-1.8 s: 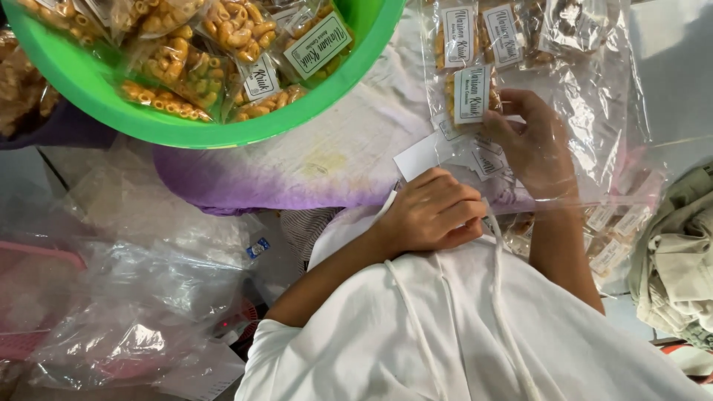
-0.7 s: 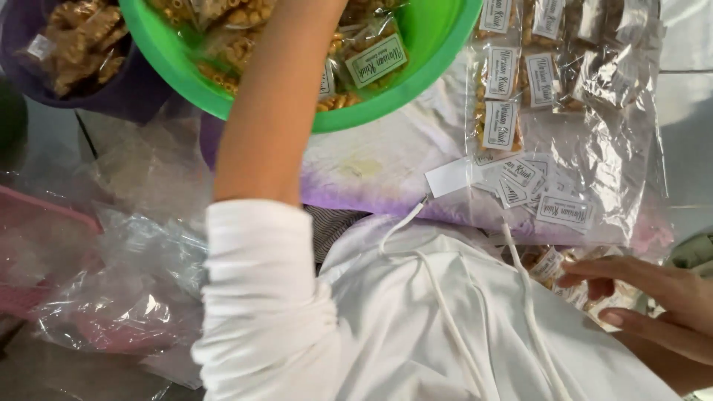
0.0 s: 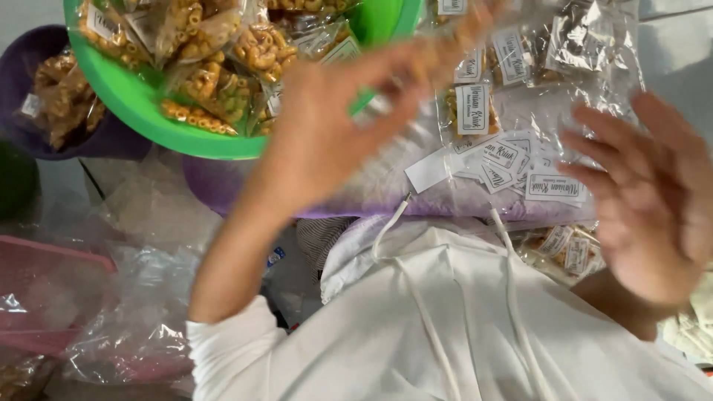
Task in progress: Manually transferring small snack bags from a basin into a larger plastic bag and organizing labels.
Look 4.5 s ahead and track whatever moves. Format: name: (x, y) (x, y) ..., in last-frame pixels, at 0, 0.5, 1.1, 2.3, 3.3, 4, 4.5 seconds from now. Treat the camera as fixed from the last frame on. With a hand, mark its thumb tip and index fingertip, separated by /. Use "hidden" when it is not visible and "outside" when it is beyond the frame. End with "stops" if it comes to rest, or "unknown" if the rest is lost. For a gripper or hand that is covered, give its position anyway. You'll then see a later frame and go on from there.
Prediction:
large clear plastic bag: (537, 102) (537, 102) (528, 107) (525, 93) (528, 84) stops
small labeled snack packet: (455, 45) (495, 148) (609, 177) (534, 103) (522, 104) stops
small labeled snack packet: hidden hidden hidden outside outside outside (491, 185)
left hand: (424, 89)/(427, 62) (457, 196)/(478, 173) (470, 245)/(489, 199) (487, 214)/(493, 207) outside outside (462, 161)/(510, 139)
right hand: (627, 189)/(631, 116) (536, 201)/(544, 143) (642, 182)/(626, 115) (549, 181)/(562, 124) (572, 264)/(542, 235) (588, 270)/(546, 237) (517, 184)/(511, 141)

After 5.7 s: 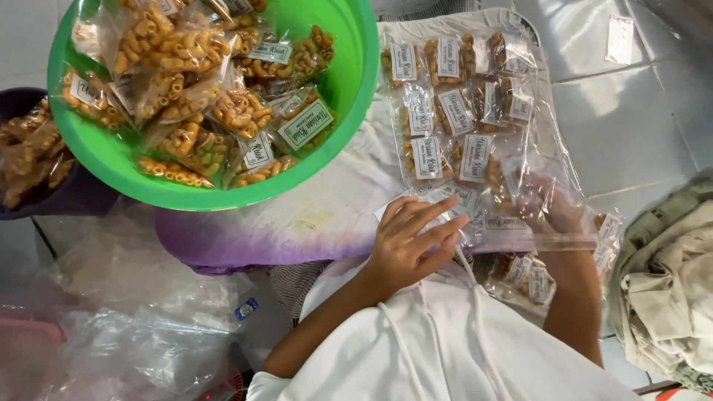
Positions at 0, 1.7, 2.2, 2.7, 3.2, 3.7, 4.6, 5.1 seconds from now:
small labeled snack packet: (508, 182) (501, 152) stops
small labeled snack packet: hidden hidden (462, 177) (453, 217) (554, 346) (501, 241) (530, 142) (528, 146)
right hand: (521, 206)/(514, 173) (591, 272)/(562, 229) (480, 210)/(471, 175) (479, 233)/(472, 202) (575, 312)/(575, 308) (533, 255)/(507, 228) (524, 160)/(545, 153) (529, 185)/(546, 153)

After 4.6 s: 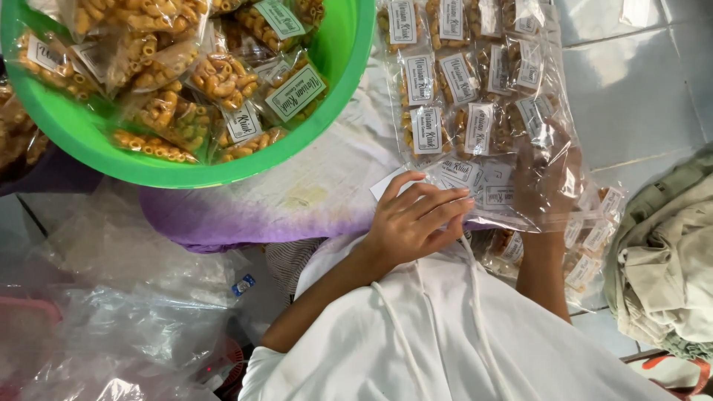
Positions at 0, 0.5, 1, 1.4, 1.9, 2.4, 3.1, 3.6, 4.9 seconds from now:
small labeled snack packet: (509, 127) (509, 127) (509, 127) (509, 127) (509, 127) (509, 127) (496, 117) (496, 124) (496, 124)
left hand: (457, 210)/(467, 201) (455, 211)/(463, 200) (453, 210)/(463, 200) (453, 211)/(462, 203) (453, 209)/(465, 205) (454, 212)/(467, 209) (454, 213)/(468, 207) (456, 215)/(466, 208) (462, 240)/(468, 207)
right hand: (527, 140)/(550, 132) (532, 167)/(551, 132) (527, 156)/(521, 124) (517, 152)/(525, 137) (488, 140)/(521, 119) (445, 166)/(458, 128) (468, 148)/(483, 126) (500, 153)/(525, 128) (520, 203)/(510, 188)

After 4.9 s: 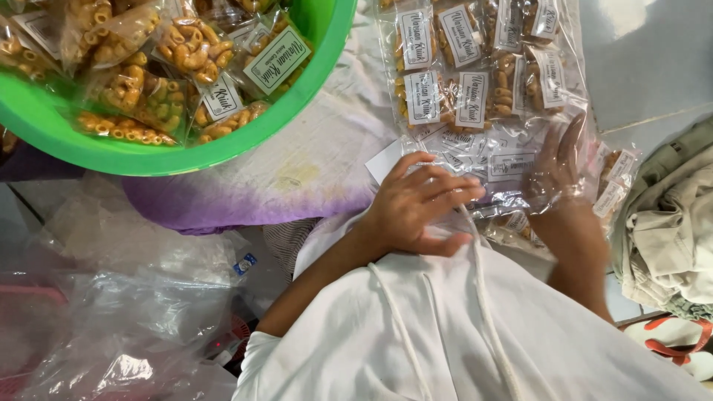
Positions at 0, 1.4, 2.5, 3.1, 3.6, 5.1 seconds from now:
large clear plastic bag: (485, 87) (490, 75) (474, 44) (478, 44) (471, 43) (472, 40)
left hand: (469, 222)/(476, 186) (420, 154)/(419, 149) (390, 142)/(404, 131) (451, 153)/(447, 130) (443, 148)/(444, 132) (438, 153)/(443, 135)
right hand: (534, 177)/(523, 161) (611, 132)/(591, 128) (589, 118)/(580, 110) (515, 80)/(521, 48) (507, 78)/(511, 71) (513, 86)/(522, 76)

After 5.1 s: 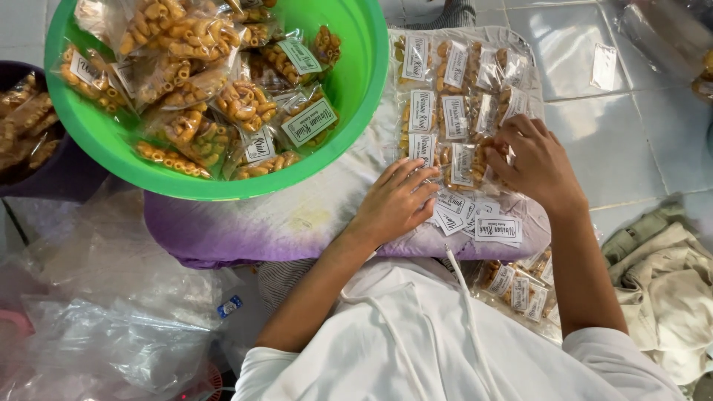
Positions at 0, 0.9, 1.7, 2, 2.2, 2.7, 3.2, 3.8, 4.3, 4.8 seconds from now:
right hand: (490, 152)/(496, 145) (540, 135)/(516, 126) (500, 164)/(499, 173) (491, 160)/(491, 159) (475, 171)/(471, 166) (478, 163)/(476, 158) (477, 166)/(473, 161) (492, 158)/(475, 162) (520, 145)/(498, 133) (507, 141)/(488, 141)

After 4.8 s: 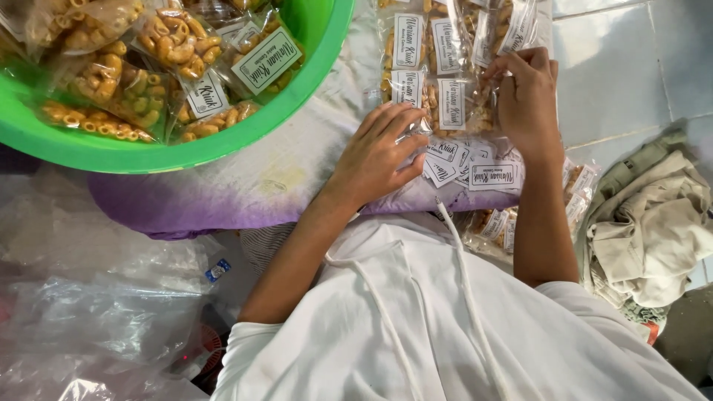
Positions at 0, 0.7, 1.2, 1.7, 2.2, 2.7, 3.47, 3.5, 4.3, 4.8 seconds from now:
small labeled snack packet: hidden (518, 93) hidden hidden hidden (519, 90) (525, 109) stops
left hand: (422, 156)/(423, 139) (420, 158)/(428, 132) (426, 160)/(432, 140) (425, 159)/(432, 141) (425, 161)/(433, 143) (424, 160)/(430, 144) (423, 163)/(428, 144) (422, 163)/(428, 144) (420, 163)/(427, 144) (427, 175)/(425, 155)
right hand: (511, 80)/(489, 82) (507, 110)/(528, 75) (502, 97)/(501, 85) (496, 107)/(496, 90) (500, 109)/(487, 97) (510, 106)/(488, 100) (585, 89)/(568, 51) (601, 79)/(585, 41) (505, 28)/(507, 20) (505, 64)/(508, 34)

